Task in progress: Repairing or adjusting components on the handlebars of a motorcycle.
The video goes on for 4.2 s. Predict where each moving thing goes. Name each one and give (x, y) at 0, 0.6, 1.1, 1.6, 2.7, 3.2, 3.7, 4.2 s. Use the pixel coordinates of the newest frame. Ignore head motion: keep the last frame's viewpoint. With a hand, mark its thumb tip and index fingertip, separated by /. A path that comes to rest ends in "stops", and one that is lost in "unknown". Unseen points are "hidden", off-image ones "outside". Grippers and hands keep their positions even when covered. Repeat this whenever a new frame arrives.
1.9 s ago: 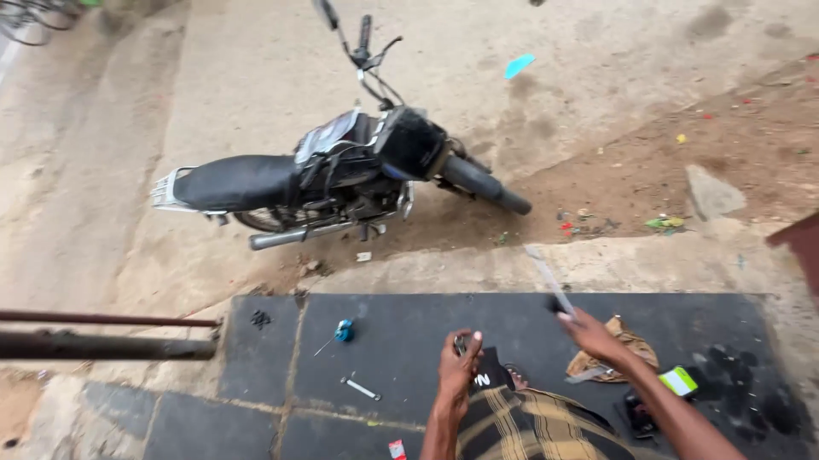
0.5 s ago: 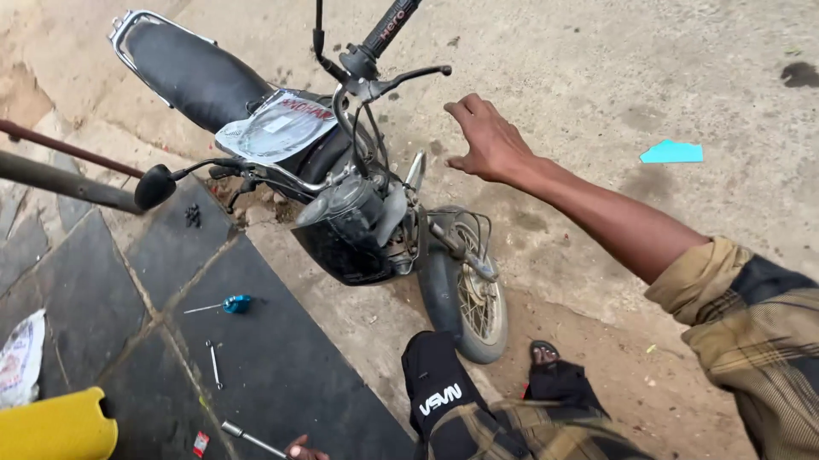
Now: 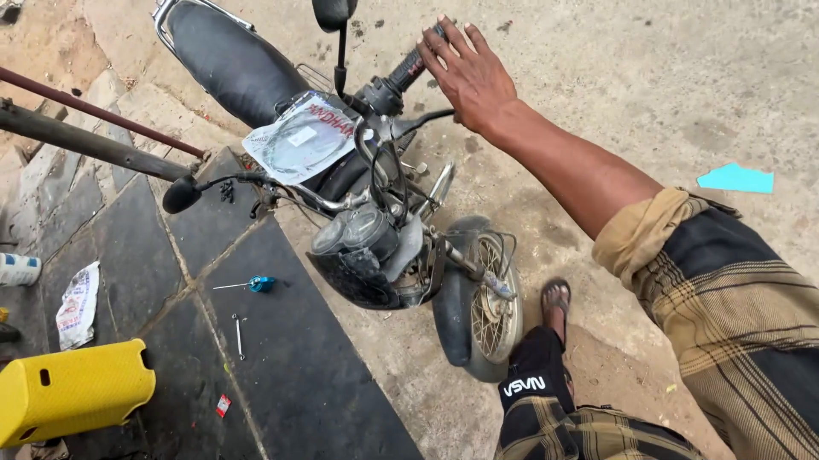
T-handle socket wrench: hidden (479, 394) (503, 386) (495, 376) (448, 291) (380, 225) (372, 195) (365, 196)
black clutch lever: (422, 120) (441, 150) (445, 163) (453, 210) (467, 223) (444, 234) (448, 220) (453, 195)
small steel spanners: hidden hidden hidden (508, 383) (462, 297) (374, 214) (378, 208) (366, 205)
right hand: (460, 110)/(419, 38) (448, 97)/(438, 75) (441, 88)/(434, 83) (427, 174)/(431, 173) (415, 174)/(428, 187) (412, 189)/(426, 203) (410, 182)/(429, 193) (456, 150)/(420, 113)

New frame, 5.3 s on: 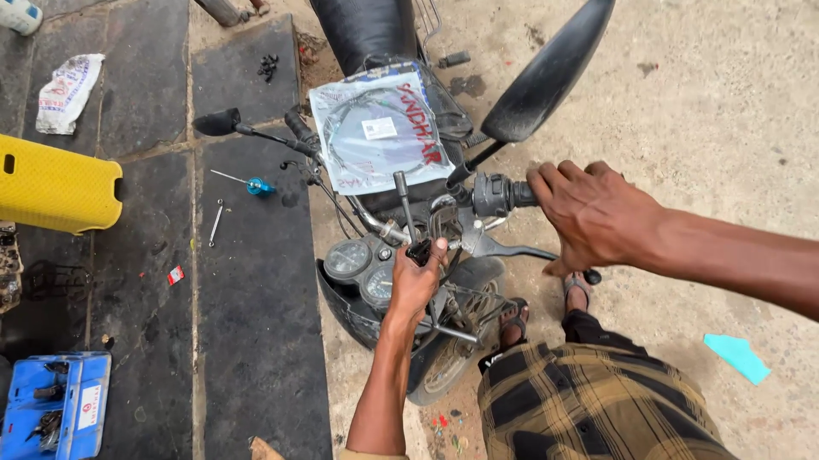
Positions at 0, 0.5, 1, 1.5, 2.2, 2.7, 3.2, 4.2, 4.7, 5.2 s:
T-handle socket wrench: (412, 236) (414, 237) (413, 248) (416, 244) (421, 289) (434, 152) (463, 118) (442, 144) (431, 221) (325, 268)
black clutch lever: (522, 252) (522, 228) (529, 248) (518, 255) (491, 296) (489, 268) (489, 274) (439, 274) (453, 288) (377, 328)
small steel spanners: (420, 252) (420, 253) (423, 265) (426, 258) (435, 305) (440, 183) (461, 145) (448, 166) (440, 234) (341, 275)
left hand: (444, 238)/(443, 263) (443, 243)/(443, 266) (442, 248)/(448, 270) (447, 245)/(451, 267) (459, 286)/(453, 285) (471, 172)/(433, 137) (473, 149)/(474, 126) (464, 171)/(442, 170) (464, 245)/(451, 254) (365, 264)/(373, 269)
right hand: (543, 270)/(535, 168) (537, 212)/(555, 194) (515, 235)/(516, 174) (504, 253)/(526, 281) (500, 271)/(493, 300) (484, 277)/(489, 306) (466, 265)/(497, 301) (439, 250)/(433, 282) (436, 286)/(444, 308) (372, 309)/(388, 323)

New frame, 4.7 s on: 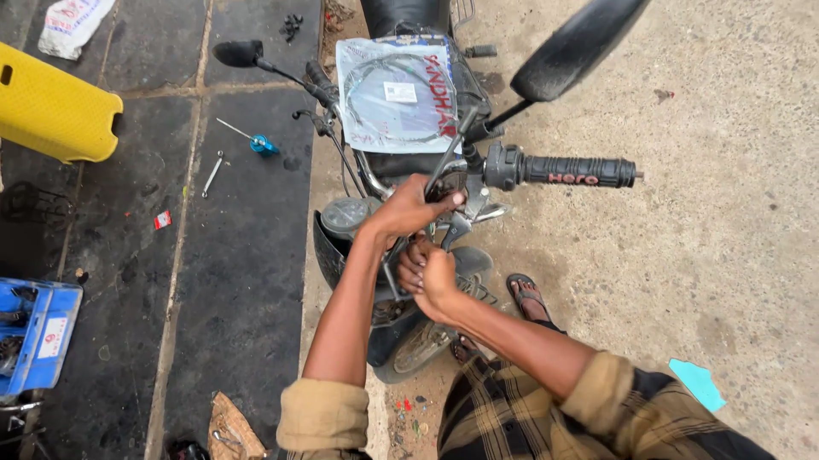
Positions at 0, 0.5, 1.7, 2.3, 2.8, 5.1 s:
T-handle socket wrench: (435, 176) (324, 203) (422, 347) (467, 322) (795, 258) outside
black clutch lever: (443, 245) (364, 270) (430, 365) (461, 383) (548, 268) (561, 253)
small steel spanners: (442, 190) (338, 214) (448, 363) (483, 362) (550, 248) (551, 239)
left hand: (462, 203)/(447, 212) (363, 207)/(370, 215) (406, 317)/(415, 315) (465, 357)/(459, 307) (541, 226)/(537, 219) (531, 229)/(525, 223)
right hand: (426, 242)/(431, 263) (362, 252)/(376, 266) (503, 340)/(487, 326) (547, 361)/(526, 347) outside outside

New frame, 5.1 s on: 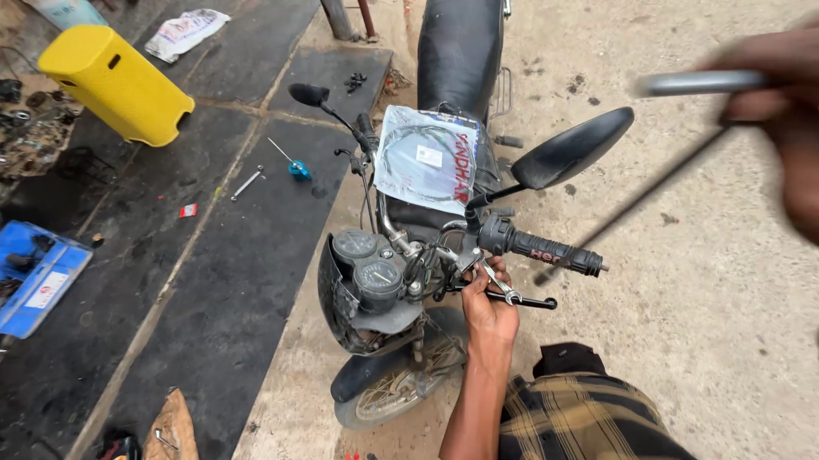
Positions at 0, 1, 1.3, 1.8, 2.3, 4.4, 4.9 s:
T-handle socket wrench: (646, 194) (471, 183) (485, 181) (487, 193) (490, 146) (440, 133) (519, 214)
black clutch lever: (504, 296) (518, 303) (519, 303) (522, 296) (522, 300) hidden (516, 315)
small steel spanners: (499, 282) (508, 290) (508, 286) (511, 283) (507, 286) hidden (513, 304)
right hand: (669, 101)/(650, 92) (456, 137)/(436, 135) (440, 163)/(471, 150) (422, 113)/(457, 127) (526, 67)/(505, 129) (469, 140)/(455, 108) (496, 154)/(484, 160)

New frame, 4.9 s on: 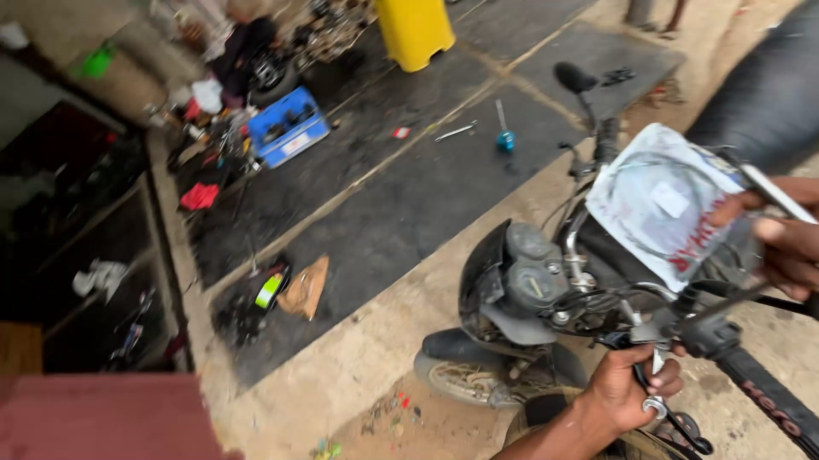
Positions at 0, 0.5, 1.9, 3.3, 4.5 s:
T-handle socket wrench: (729, 296) hidden (696, 221) (713, 201) (694, 218)
black clutch lever: (653, 394) (667, 387) (625, 352) (610, 353) (607, 284)
small steel spanners: (657, 381) (665, 373) (628, 346) (614, 355) (561, 295)
left hand: (644, 340)/(664, 355) (656, 332)/(680, 344) (630, 306)/(643, 313) (615, 316)/(615, 309) (591, 293)/(601, 297)

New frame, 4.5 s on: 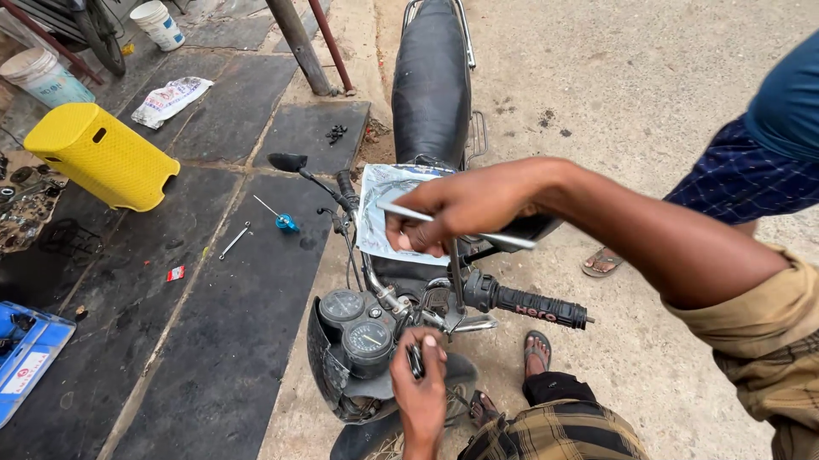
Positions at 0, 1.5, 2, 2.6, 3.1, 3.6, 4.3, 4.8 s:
T-handle socket wrench: (454, 262) (412, 274) (434, 261) (435, 288) (440, 273) (569, 320) (616, 341) (621, 414)
left hand: (435, 342)/(445, 340) (463, 337)/(442, 310) (477, 338)/(455, 313) (479, 331)/(467, 335) (476, 339)/(458, 322) (458, 330)/(459, 322) (449, 353)/(421, 317) (442, 358)/(414, 326)
right hand: (394, 233)/(394, 240) (423, 306)/(428, 293) (432, 276)/(427, 269) (437, 264)/(417, 293) (449, 261)/(433, 290) (592, 318)/(553, 333) (598, 347)/(609, 362) (613, 419)/(623, 436)

